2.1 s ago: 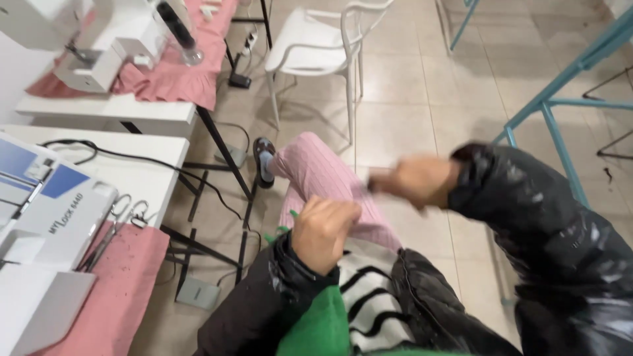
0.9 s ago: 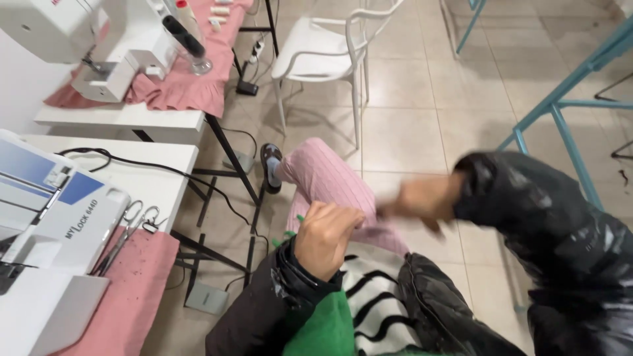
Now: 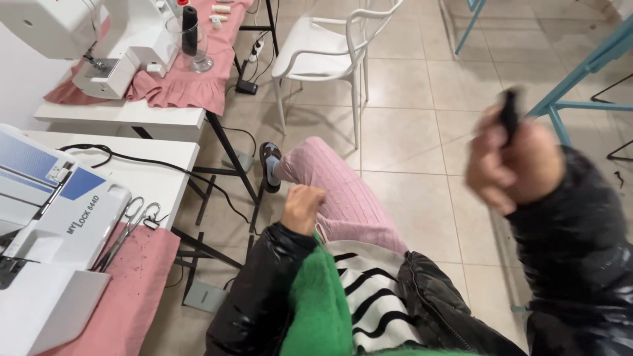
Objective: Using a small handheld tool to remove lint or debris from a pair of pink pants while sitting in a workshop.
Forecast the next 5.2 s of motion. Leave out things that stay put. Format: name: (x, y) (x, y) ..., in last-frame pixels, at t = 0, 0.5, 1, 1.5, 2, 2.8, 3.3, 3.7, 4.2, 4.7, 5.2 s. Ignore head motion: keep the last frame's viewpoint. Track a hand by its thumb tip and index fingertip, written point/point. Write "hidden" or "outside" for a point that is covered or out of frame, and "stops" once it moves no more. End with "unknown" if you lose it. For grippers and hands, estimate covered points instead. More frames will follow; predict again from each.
small black thread spool: (509, 115) (468, 137) (434, 157) (404, 173) (398, 221) (399, 220) (385, 176) (389, 202) (373, 187) (375, 228) (382, 192)
left hand: (319, 198)/(323, 197) (277, 200)/(280, 202) (274, 227)/(280, 222) (406, 218)/(409, 176) (382, 202)/(383, 199) (384, 213)/(386, 209) (379, 214)/(381, 213) (371, 212)/(374, 210) (367, 209)/(371, 206) (366, 209)/(370, 207) (361, 208)/(365, 205)

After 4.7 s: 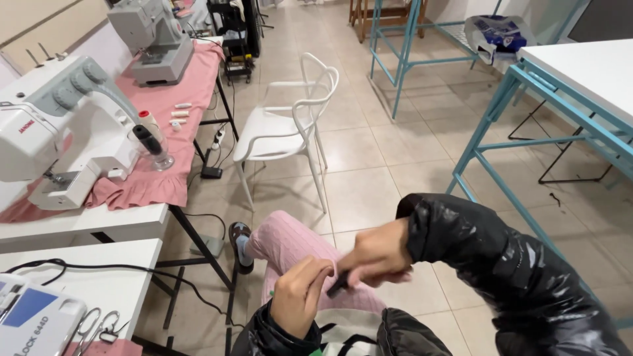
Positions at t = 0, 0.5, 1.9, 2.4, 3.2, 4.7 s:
small black thread spool: (339, 284) (339, 247) (329, 242) (344, 285) (322, 232) (328, 233)
right hand: (351, 260)/(345, 266) (350, 258)/(341, 263) (339, 247)/(347, 250) (342, 248)/(349, 261) (353, 251)/(340, 248) (343, 252)/(336, 260)

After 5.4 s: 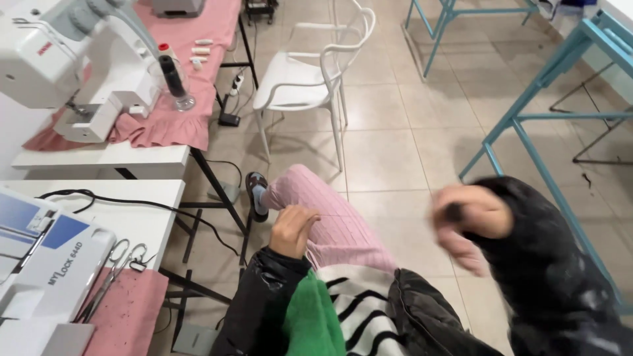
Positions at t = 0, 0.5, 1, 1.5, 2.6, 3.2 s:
small black thread spool: (454, 213) (432, 215) (414, 216) (398, 218) (372, 208) (386, 252)
left hand: (314, 221)/(316, 219) (275, 227)/(277, 228) (265, 234)/(266, 231) (401, 251)/(398, 204) (368, 235)/(372, 232) (365, 237)/(367, 237)

